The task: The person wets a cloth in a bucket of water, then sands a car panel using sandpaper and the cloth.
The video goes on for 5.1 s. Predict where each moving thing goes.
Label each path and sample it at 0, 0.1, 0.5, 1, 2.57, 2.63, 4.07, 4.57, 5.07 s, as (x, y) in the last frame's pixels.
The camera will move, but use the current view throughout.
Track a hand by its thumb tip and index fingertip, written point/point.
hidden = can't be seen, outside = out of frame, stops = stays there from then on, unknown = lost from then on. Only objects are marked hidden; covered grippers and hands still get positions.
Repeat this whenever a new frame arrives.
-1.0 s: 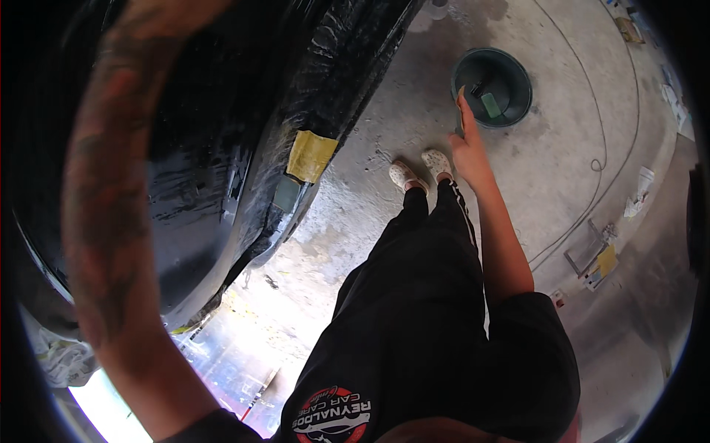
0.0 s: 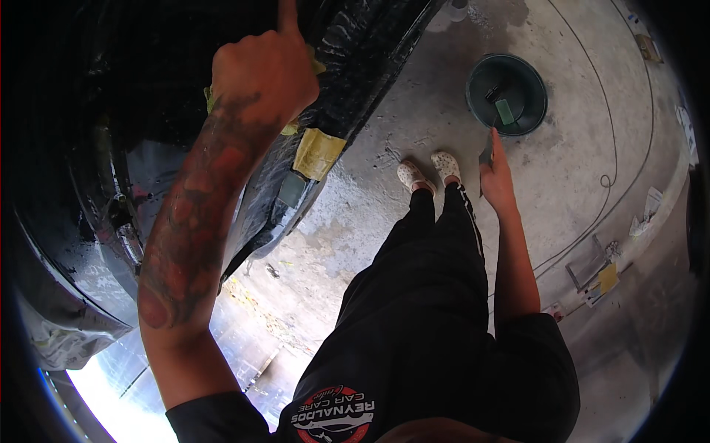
green cloth: (266, 91) (266, 93) (264, 113) (264, 97) hidden hidden hidden hidden hidden
yellow sandpaper sheet: (487, 152) (489, 153) (482, 157) (481, 158) (336, 6) (312, 51) (323, 13) (334, 19) (328, 60)
left hand: (298, 66)/outside (298, 70)/(269, 1) (289, 82)/(269, 19) (287, 71)/(270, 10) unknown
right hand: (486, 164)/(495, 127) (488, 165)/(496, 128) (483, 166)/(490, 129) (481, 166)/(486, 130) (273, 59)/(289, 9) (265, 83)/(275, 34) (271, 67)/(291, 17) (281, 67)/(301, 19) (275, 101)/(286, 55)

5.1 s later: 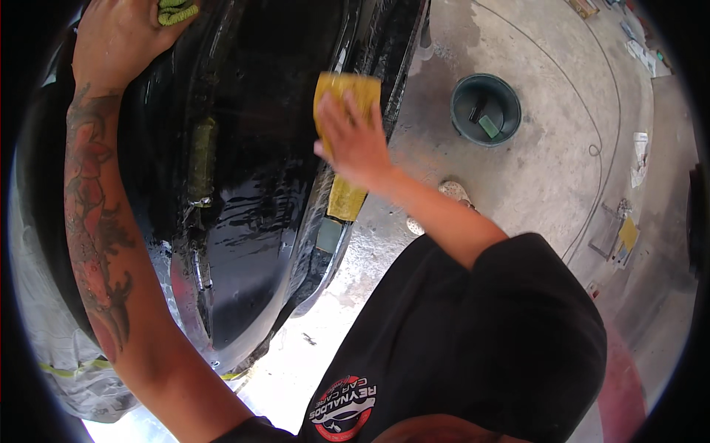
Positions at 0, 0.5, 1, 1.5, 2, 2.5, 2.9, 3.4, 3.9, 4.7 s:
green cloth: (176, 11) (174, 9) (176, 3) (178, 1) (173, 3) outside outside outside outside outside
yellow sandpaper sheet: (347, 107) (340, 103) (321, 38) (291, 2) (266, 63) (276, 35) (282, 17) outside (300, 39) outside
left hand: (172, 8)/outside (194, 2)/outside outside (181, 9)/outside (152, 20)/outside (157, 18)/outside (168, 12)/outside (163, 14)/outside (155, 22)/outside (167, 15)/outside
right hand: (312, 147)/(314, 108) (312, 129)/(319, 88) (293, 78)/(294, 38) (251, 60)/(256, 14) (235, 99)/(236, 50) (240, 73)/(248, 21) (245, 58)/(257, 6) (247, 27)/outside (262, 78)/(273, 31) outside

